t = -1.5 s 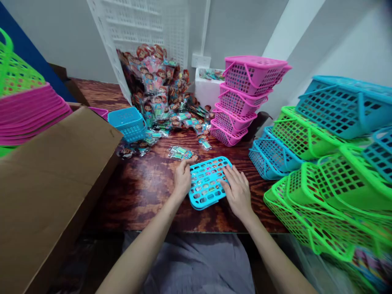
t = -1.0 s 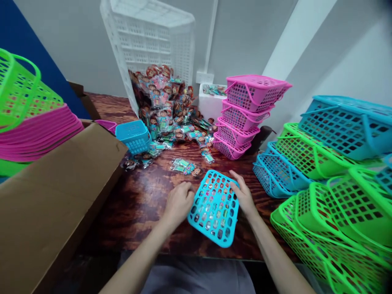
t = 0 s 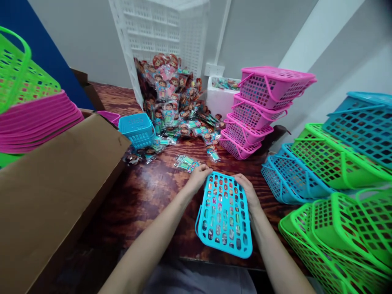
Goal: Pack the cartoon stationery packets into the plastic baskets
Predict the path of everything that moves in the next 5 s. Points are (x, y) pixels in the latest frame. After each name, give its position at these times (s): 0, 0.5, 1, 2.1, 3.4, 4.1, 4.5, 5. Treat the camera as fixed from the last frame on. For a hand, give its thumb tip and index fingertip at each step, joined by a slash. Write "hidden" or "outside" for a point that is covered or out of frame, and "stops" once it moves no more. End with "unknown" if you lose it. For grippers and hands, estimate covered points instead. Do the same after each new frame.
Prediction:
blue lidded basket filled with packets: (224, 214) (230, 210) (229, 208) (230, 201) (234, 187) (226, 186) (229, 193) (229, 194)
left hand: (212, 170)/(208, 174) (209, 169)/(209, 176) (212, 257)/(225, 236) (205, 178)/(202, 183) (205, 165)/(205, 165) (201, 182)/(204, 185) (219, 166)/(221, 170) (220, 167)/(222, 169)
right hand: (235, 177)/(234, 179) (236, 172)/(236, 175) (228, 251)/(223, 234) (251, 190)/(248, 186) (210, 203)/(206, 191) (227, 213)/(223, 198) (252, 179)/(250, 172) (250, 178)/(248, 173)

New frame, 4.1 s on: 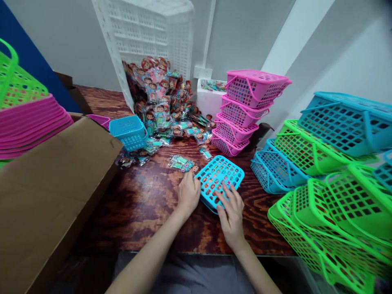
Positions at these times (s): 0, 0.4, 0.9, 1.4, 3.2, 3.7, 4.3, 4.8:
blue lidded basket filled with packets: (219, 181) (222, 188) (222, 190) (224, 194) outside hidden outside outside
left hand: (195, 179)/(198, 182) (211, 163)/(213, 167) (212, 164)/(214, 166) (215, 157)/(215, 165) (195, 183)/(194, 185) (197, 193)/(197, 193) stops
right hand: (220, 206)/(216, 192) (241, 173)/(240, 167) (240, 173)/(238, 168) (233, 162)/(234, 167) unknown

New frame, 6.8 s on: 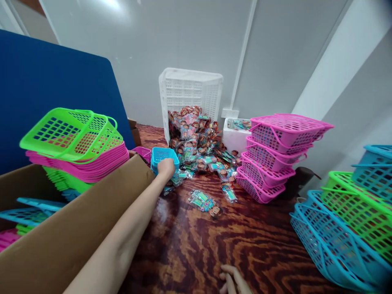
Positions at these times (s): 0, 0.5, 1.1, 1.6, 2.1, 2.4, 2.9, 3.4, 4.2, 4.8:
open blue plastic basket: (164, 158) (161, 157) (169, 162) (193, 234) (195, 235) (199, 251) (182, 261) (190, 265) (178, 273) (171, 280)
open blue plastic basket: hidden hidden (176, 167) (196, 233) (197, 233) (200, 247) (182, 256) (187, 263) (202, 259) (190, 276)
left hand: (176, 163)/(172, 161) (167, 154)/(165, 154) (172, 169)/(170, 172) (186, 264)/(178, 275) (196, 265)/(185, 271) outside unknown

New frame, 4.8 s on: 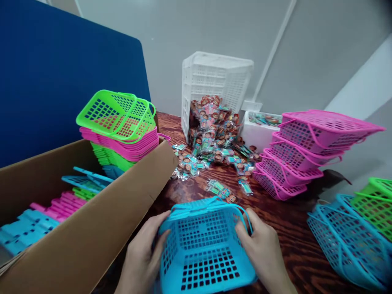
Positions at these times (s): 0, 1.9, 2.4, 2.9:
open blue plastic basket: (205, 247) hidden hidden (188, 146)
open blue plastic basket: (205, 250) (288, 212) stops
bunch of cartoon stationery packets: (190, 163) (199, 173) (225, 195) (225, 195)
right hand: (237, 221)/(242, 229) (180, 166)/(181, 161) (237, 136)/(236, 138) (235, 143)/(237, 146)

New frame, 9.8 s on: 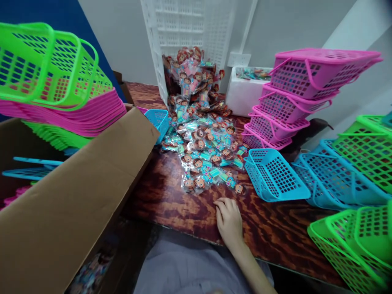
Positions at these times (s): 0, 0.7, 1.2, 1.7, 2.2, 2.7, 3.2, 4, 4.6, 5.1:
cartoon stationery packet: hidden hidden hidden hidden hidden (172, 191) (172, 201) (167, 206) (180, 172) (188, 169)
cartoon stationery packet: hidden hidden hidden hidden hidden (207, 175) (209, 176) (221, 197) (218, 180) (216, 168)
right hand: (220, 208)/(213, 205) (209, 204)/(208, 193) (210, 205)/(209, 194) (216, 197)/(211, 194) (221, 181)/(217, 187) (217, 181)/(218, 187) (216, 178)/(223, 182) (222, 200)/(223, 197) unknown

